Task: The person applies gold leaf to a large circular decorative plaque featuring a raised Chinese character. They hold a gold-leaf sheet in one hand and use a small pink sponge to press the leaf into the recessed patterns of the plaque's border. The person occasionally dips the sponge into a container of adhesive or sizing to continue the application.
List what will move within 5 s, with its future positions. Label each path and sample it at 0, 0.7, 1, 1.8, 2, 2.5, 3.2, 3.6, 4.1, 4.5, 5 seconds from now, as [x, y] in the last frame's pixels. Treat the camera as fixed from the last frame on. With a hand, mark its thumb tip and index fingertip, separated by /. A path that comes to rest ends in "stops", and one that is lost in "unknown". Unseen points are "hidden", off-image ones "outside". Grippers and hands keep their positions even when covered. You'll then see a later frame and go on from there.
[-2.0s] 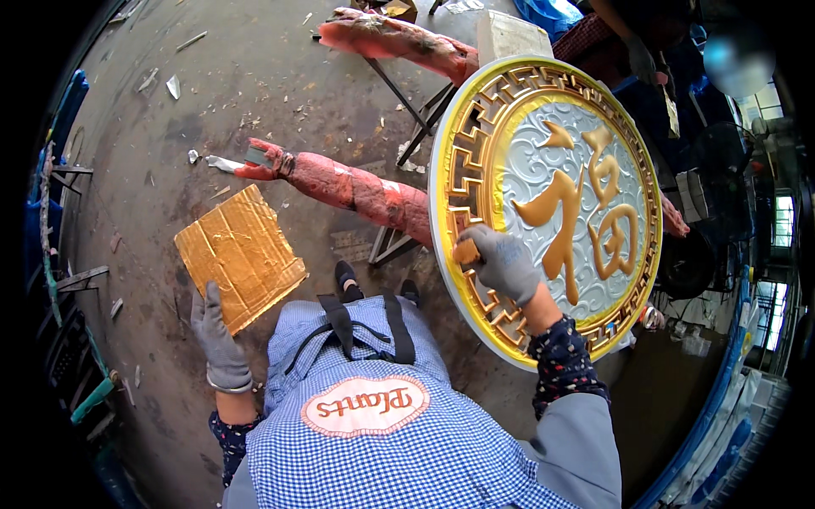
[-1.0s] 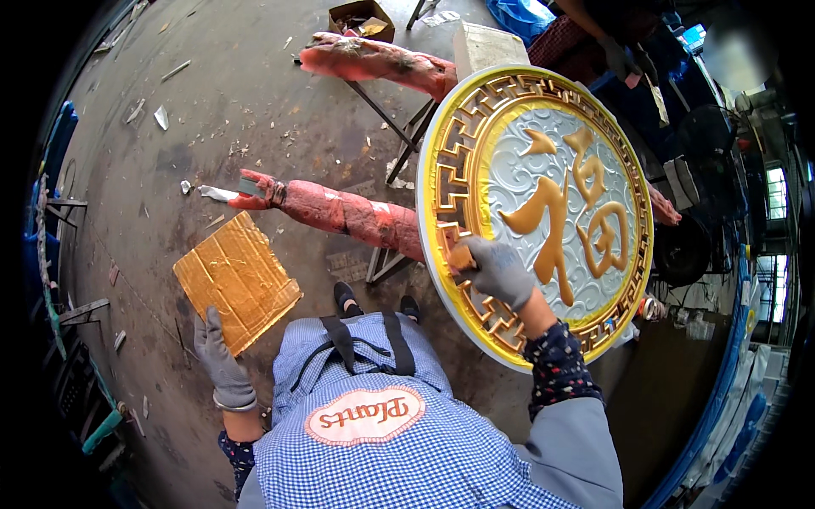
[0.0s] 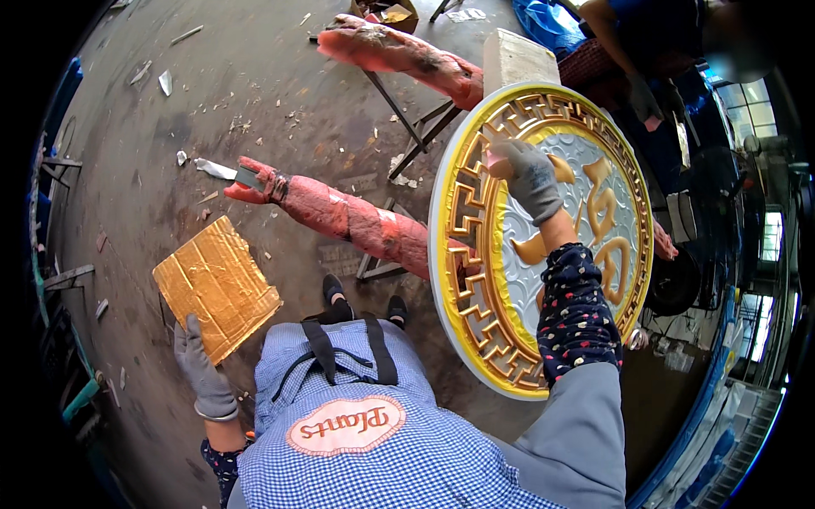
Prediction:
gold-coated cardboard sheet: [218, 289] [224, 294] [220, 290] [325, 254] [344, 254] [334, 201] [273, 186] [272, 182] [272, 177] [269, 172] [264, 169]
pink sponge block: [497, 164] [489, 168] [492, 163] [355, 233] [381, 252] [460, 204] [507, 175] [505, 173] [479, 168] [495, 151] [506, 141]
left hand: [189, 319]/[195, 302] [194, 326]/[202, 311] [194, 322]/[199, 307] [294, 279]/[299, 267] [315, 278]/[318, 268] [297, 220]/[303, 212] [237, 201]/[247, 196] [238, 194]/[248, 190] [237, 191]/[245, 188] [234, 185]/[245, 183] [227, 182]/[242, 181]
right hand: [502, 164]/[495, 151] [498, 162]/[487, 154] [502, 158]/[493, 150] [348, 250]/[352, 225] [377, 265]/[379, 240] [446, 217]/[457, 191] [512, 174]/[500, 156] [509, 173]/[499, 156] [493, 169]/[485, 154] [502, 154]/[498, 140] [500, 151]/[503, 135]

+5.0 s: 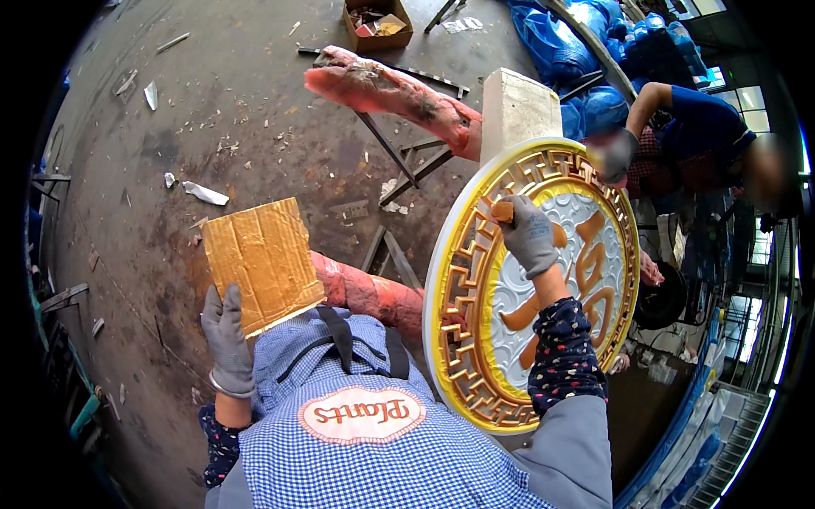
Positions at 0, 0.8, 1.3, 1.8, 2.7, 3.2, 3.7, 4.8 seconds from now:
pink sponge block: [503, 211] [460, 241] [465, 234] [495, 231] [504, 217] [509, 214] [538, 198] [503, 184]
left hand: [229, 286]/[241, 275] [237, 289]/[246, 276] [230, 292]/[239, 279] [234, 289]/[241, 276] [233, 293]/[242, 280] [237, 289]/[244, 276] [244, 282]/[251, 269] [242, 275]/[249, 265]
right hand: [496, 221]/[501, 206] [472, 244]/[472, 233] [472, 243]/[474, 232] [492, 238]/[495, 225] [508, 225]/[512, 214] [505, 223]/[510, 212] [530, 203]/[537, 188] [497, 189]/[503, 172]

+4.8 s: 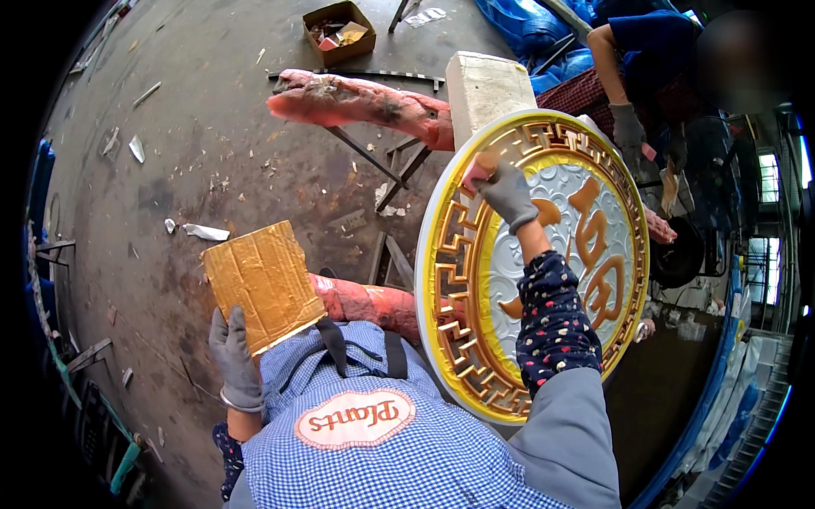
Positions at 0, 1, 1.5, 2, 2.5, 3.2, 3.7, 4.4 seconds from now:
gold-coated cardboard sheet: [262, 285] [272, 295] [279, 304] [285, 282] [329, 221] [306, 346] [220, 322] [126, 236]
pink sponge block: [480, 171] [459, 223] [443, 249] [551, 299] [551, 409] [492, 393] [230, 402] [101, 275]
left hand: [235, 308]/[241, 297] [244, 320]/[250, 307] [250, 329]/[255, 315] [251, 300]/[260, 288] [279, 227]/[293, 219] [265, 367]/[265, 341] [191, 341]/[202, 328] [111, 262]/[123, 252]
right hand: [474, 176]/[477, 158] [453, 233]/[463, 218] [449, 253]/[453, 236] [535, 304]/[549, 291] [543, 409]/[547, 400] [473, 398]/[496, 381] [244, 403]/[223, 392] [115, 289]/[100, 268]

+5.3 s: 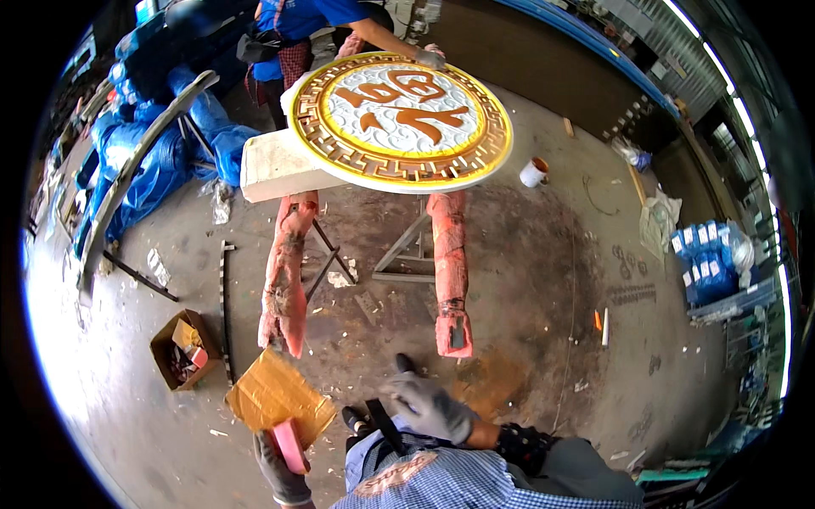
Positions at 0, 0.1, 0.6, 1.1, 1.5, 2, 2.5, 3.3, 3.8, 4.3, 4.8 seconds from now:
gold-coated cardboard sheet: [280, 398] [291, 379] [519, 304] [584, 247] [594, 184] [580, 144] [555, 136] [532, 167] stops
pink sponge block: [290, 447] [296, 427] [504, 340] [575, 265] [590, 195] [583, 153] [561, 143] [541, 170] stops
gold-coated bent stirring rod: hidden hidden hidden hidden hidden hidden hidden [528, 162] [537, 155] [537, 159] [562, 153]
left hand: [264, 434]/[272, 425] [266, 411]/[281, 410] [495, 313]/[496, 313] [572, 243]/[572, 248] [584, 177]/[585, 184] [575, 140]/[576, 145] [552, 135]/[551, 139] [532, 167]/[529, 171] stops
right hand: [392, 403]/[384, 392] [421, 406]/[416, 394] [587, 380]/[588, 370] [624, 288]/[625, 278] [631, 230]/[630, 225] [602, 164]/[601, 165] [575, 156]/[575, 158] [530, 170]/[531, 169] [539, 160]/[542, 163] [539, 163]/[540, 167] [580, 147]/[583, 150]

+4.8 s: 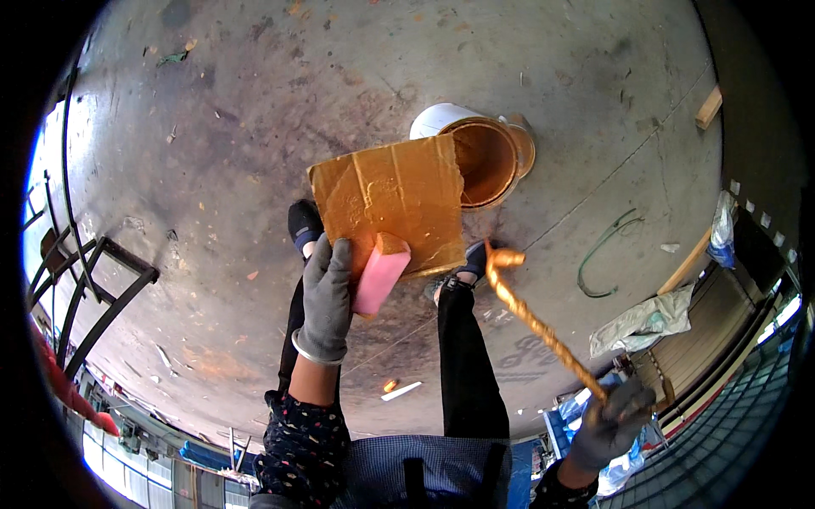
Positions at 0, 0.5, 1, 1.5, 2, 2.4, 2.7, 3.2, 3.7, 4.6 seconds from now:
gold-coated cardboard sheet: [390, 207] [429, 229] [429, 228] [411, 215] [377, 198] [394, 205] [414, 213] [393, 214] [342, 240] hidden
pink sponge block: [381, 275] [405, 290] [404, 289] [392, 278] [369, 268] [381, 272] [394, 278] [377, 283] [344, 326] hidden
gold-coated bent stirring rod: [548, 336] [511, 332] [516, 330] [550, 275] [485, 162] [562, 295] [526, 316] [525, 231] [483, 194] hidden
left hand: [341, 240]/[354, 223] [377, 252]/[388, 233] [378, 251]/[387, 229] [359, 241]/[370, 223] [330, 231]/[341, 212] [342, 236]/[355, 220] [359, 239]/[372, 220] [338, 245]/[353, 226] [281, 295]/[303, 258] unknown
right hand: [620, 400]/[612, 404] [611, 413]/[594, 404] [618, 404]/[606, 391] [615, 357]/[632, 333] [484, 167]/[485, 172] [638, 365]/[629, 366] [630, 387]/[613, 381] [594, 272]/[580, 264] [551, 276]/[551, 264] unknown

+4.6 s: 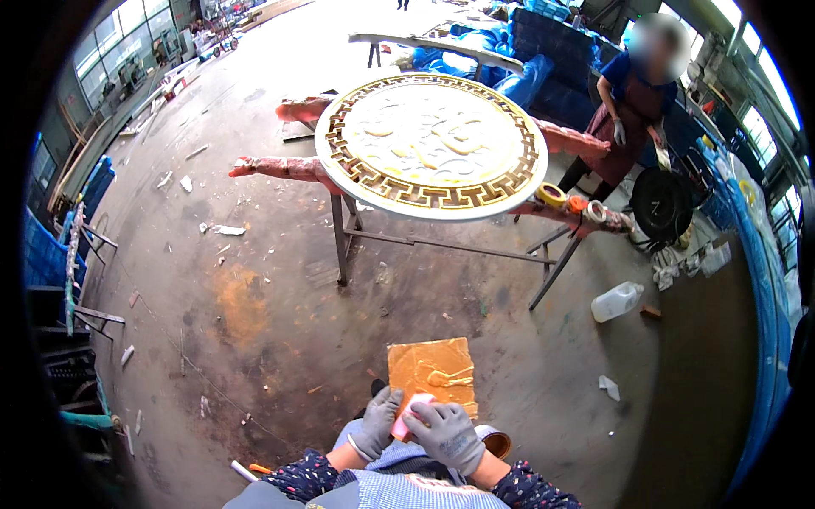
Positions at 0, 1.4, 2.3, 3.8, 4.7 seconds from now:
gold-coated cardboard sheet: [432, 379] [317, 194] [282, 168] [279, 161] [280, 156]
pink sponge block: [411, 415] [375, 163] [293, 141] [364, 111] [357, 111]
left hand: [399, 390]/[410, 388] [290, 206]/[303, 207] [259, 177]/[271, 179] [257, 166]/[267, 170] [258, 160]/[269, 167]
right hand: [416, 435]/[407, 417] [361, 175]/[368, 164] [291, 148]/[291, 137] [359, 117]/[363, 110] [355, 116]/[356, 109]

